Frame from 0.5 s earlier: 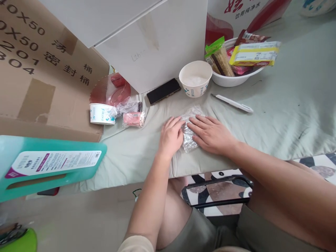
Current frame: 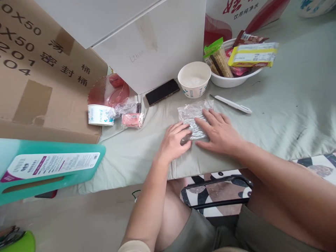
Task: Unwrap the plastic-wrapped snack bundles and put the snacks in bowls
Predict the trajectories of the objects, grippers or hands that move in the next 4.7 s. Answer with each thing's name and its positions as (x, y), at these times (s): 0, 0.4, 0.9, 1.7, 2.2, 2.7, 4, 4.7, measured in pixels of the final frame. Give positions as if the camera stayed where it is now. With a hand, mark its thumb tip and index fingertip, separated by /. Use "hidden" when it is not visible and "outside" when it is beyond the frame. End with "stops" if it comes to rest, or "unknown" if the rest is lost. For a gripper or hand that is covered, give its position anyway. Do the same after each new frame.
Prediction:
clear crumpled plastic wrap: (194, 121) (195, 124) (191, 127) (191, 132) (197, 126) (190, 122) (193, 94) hidden
left hand: (189, 140)/(192, 134) (189, 138)/(187, 125) (184, 131)/(185, 133) (179, 128)/(179, 124) (176, 120)/(181, 118) (193, 124)/(187, 117) (189, 93)/(179, 96) (213, 65)/(212, 62)
right hand: (196, 140)/(195, 120) (207, 131)/(200, 131) (205, 128)/(202, 125) (203, 132)/(194, 123) (199, 124)/(190, 129) (198, 122)/(197, 122) (215, 102)/(208, 102) (227, 84)/(225, 70)

